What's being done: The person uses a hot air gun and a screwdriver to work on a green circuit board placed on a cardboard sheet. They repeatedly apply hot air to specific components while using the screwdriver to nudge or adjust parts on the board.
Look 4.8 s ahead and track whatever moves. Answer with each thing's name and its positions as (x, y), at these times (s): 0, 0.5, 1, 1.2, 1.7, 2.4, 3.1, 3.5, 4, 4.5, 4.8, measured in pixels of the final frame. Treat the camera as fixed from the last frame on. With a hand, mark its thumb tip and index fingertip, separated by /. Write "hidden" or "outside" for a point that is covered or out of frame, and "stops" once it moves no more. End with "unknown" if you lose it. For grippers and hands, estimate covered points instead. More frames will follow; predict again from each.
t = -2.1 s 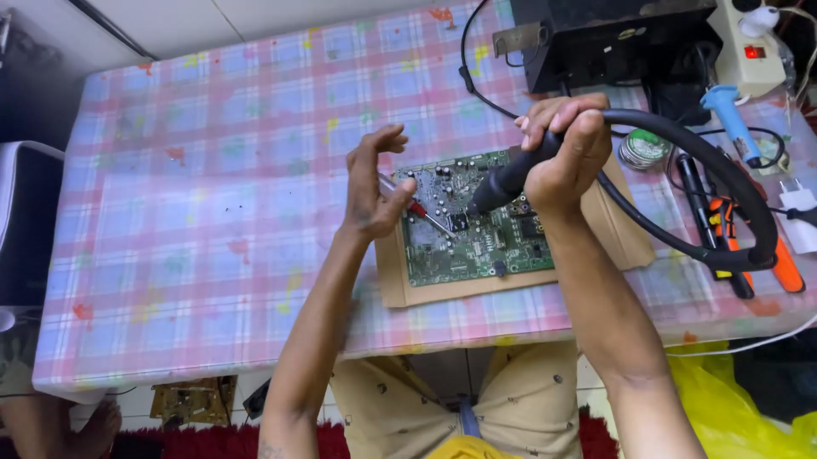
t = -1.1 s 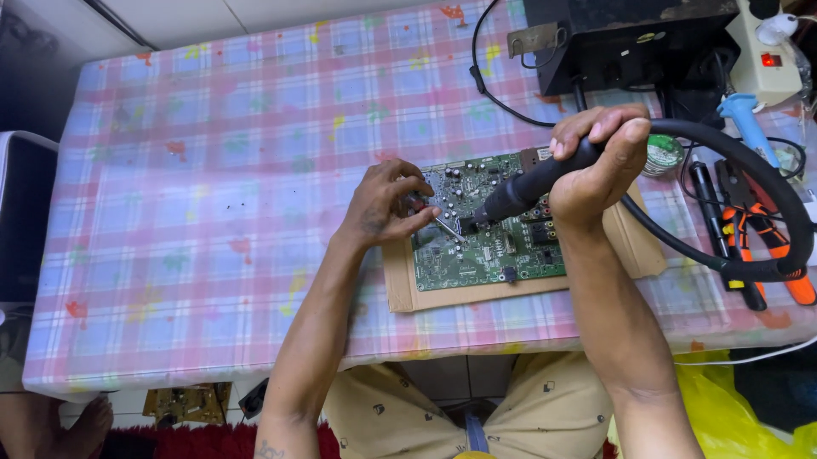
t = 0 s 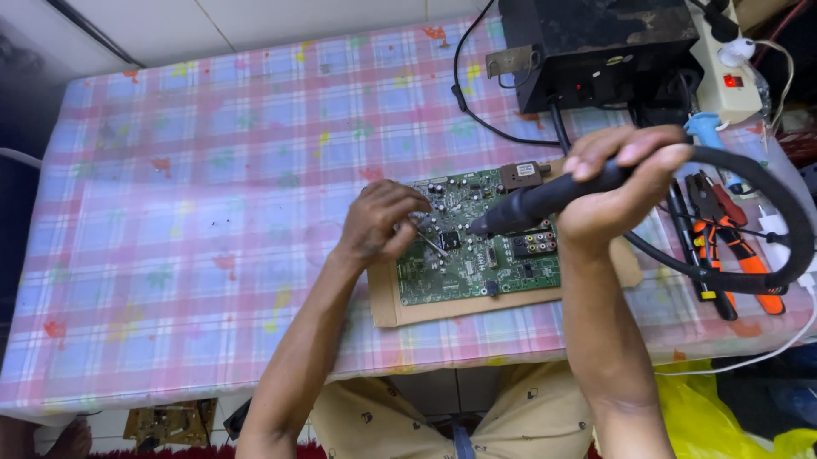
black hot air gun with hose: (559, 194) (513, 200) (550, 189) (545, 197) (587, 183) (531, 178) (510, 202) (508, 205) (504, 207) (515, 201) (511, 203)
screwdriver with clear and red handle: (411, 224) (411, 224) (411, 224) (411, 224) (411, 224) (411, 224) (411, 224) (409, 224) (412, 227) (403, 224) (385, 212)
left hand: (410, 221)/(427, 211) (525, 105)/(563, 78) (555, 118)/(595, 92) (573, 109)/(605, 91) (463, 161)/(491, 138) (446, 273)/(472, 245) (407, 229)/(417, 196) (399, 224)/(393, 185) (403, 228)/(400, 198) (383, 230)/(387, 212) (375, 218)/(366, 205)
right hand: (680, 155)/(626, 152) (532, 172)/(501, 181) (571, 163)/(536, 171) (563, 168)/(529, 175) (649, 143)/(594, 164) (625, 109)/(579, 120) (584, 154)/(548, 164) (585, 165)/(551, 172) (584, 180)/(543, 183) (601, 162)/(558, 169) (591, 162)/(554, 166)

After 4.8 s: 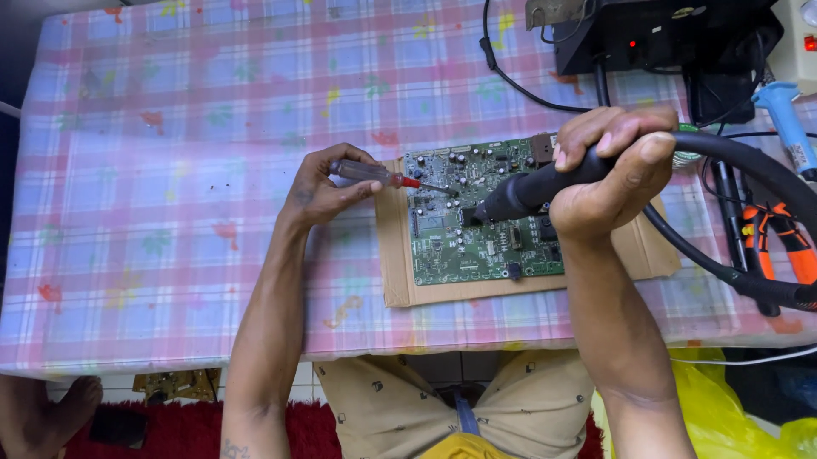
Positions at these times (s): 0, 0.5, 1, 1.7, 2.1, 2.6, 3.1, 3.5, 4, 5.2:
black hot air gun with hose: (549, 182) (530, 190) (506, 181) (519, 192) (515, 181) (533, 180) (500, 172) (500, 192) (522, 206) (525, 204)
screwdriver with clear and red handle: (393, 179) (396, 175) (423, 167) stops
left hand: (382, 185)/(373, 169) (386, 167)/(389, 151) (419, 144)/(424, 138) (417, 145)/(424, 139) (419, 147)/(425, 139) (416, 145)/(424, 139) (418, 147)/(425, 139) stops
right hand: (662, 140)/(607, 141) (628, 157)/(572, 163) (588, 121)/(536, 140) (599, 148)/(548, 161) (595, 127)/(542, 142) (630, 118)/(568, 138) (566, 110)/(513, 132) (564, 156)/(517, 167) (633, 200)/(581, 187) (638, 194)/(590, 182)

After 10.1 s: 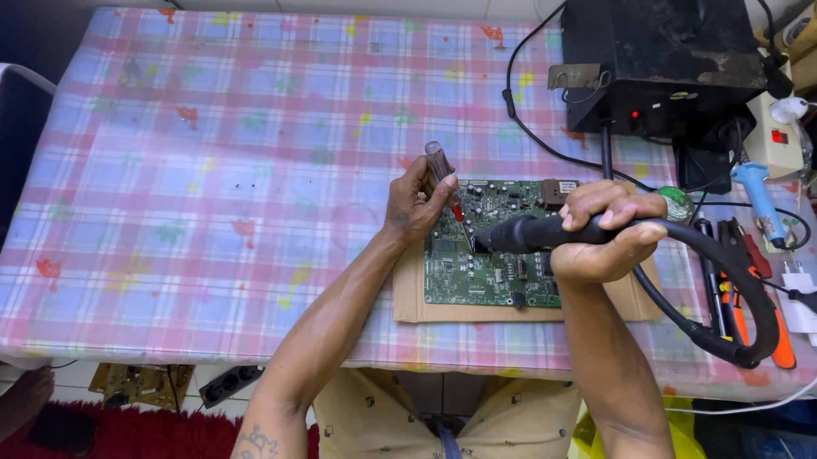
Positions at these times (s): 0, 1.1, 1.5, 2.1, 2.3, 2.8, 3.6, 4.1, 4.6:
right hand: (661, 233)/(613, 220) (666, 211)/(616, 202) (661, 218)/(612, 205) (660, 234)/(612, 221) (661, 232)/(613, 221) (658, 234)/(608, 224) (659, 230)/(618, 218) (658, 231)/(613, 220) (656, 232)/(608, 223)

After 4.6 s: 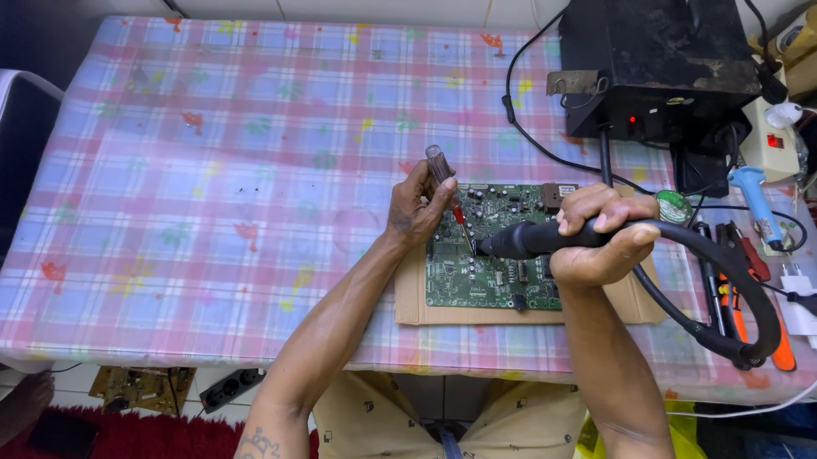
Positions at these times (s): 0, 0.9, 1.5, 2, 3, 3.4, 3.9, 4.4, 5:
left hand: (450, 180)/(454, 175) (436, 180)/(443, 174) (446, 181)/(438, 173) (446, 179)/(437, 173) (459, 183)/(449, 176) (458, 183)/(446, 183) (450, 180)/(435, 186) (451, 184)/(442, 183) (454, 184)/(443, 183)

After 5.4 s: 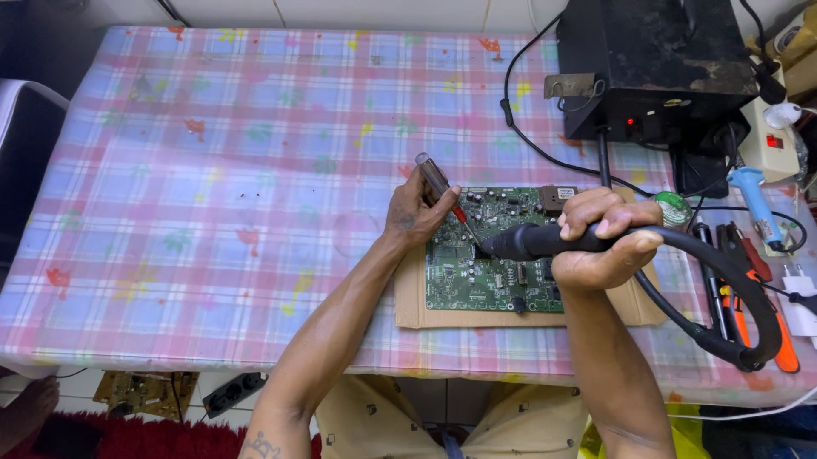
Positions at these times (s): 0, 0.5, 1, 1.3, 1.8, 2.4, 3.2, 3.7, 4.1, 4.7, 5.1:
black hot air gun with hose: (548, 240) (541, 244) (551, 240) (552, 238) (553, 236) (553, 237) (549, 238) (549, 238) (556, 237) (522, 188) (516, 194)
right hand: (656, 244)/(607, 228) (646, 241)/(602, 229) (655, 232)/(608, 224) (658, 233)/(608, 223) (661, 233)/(611, 223) (660, 233)/(613, 222) (660, 238)/(611, 226) (659, 234)/(611, 223) (662, 223)/(615, 215) (583, 115)/(535, 140) (577, 136)/(530, 158)

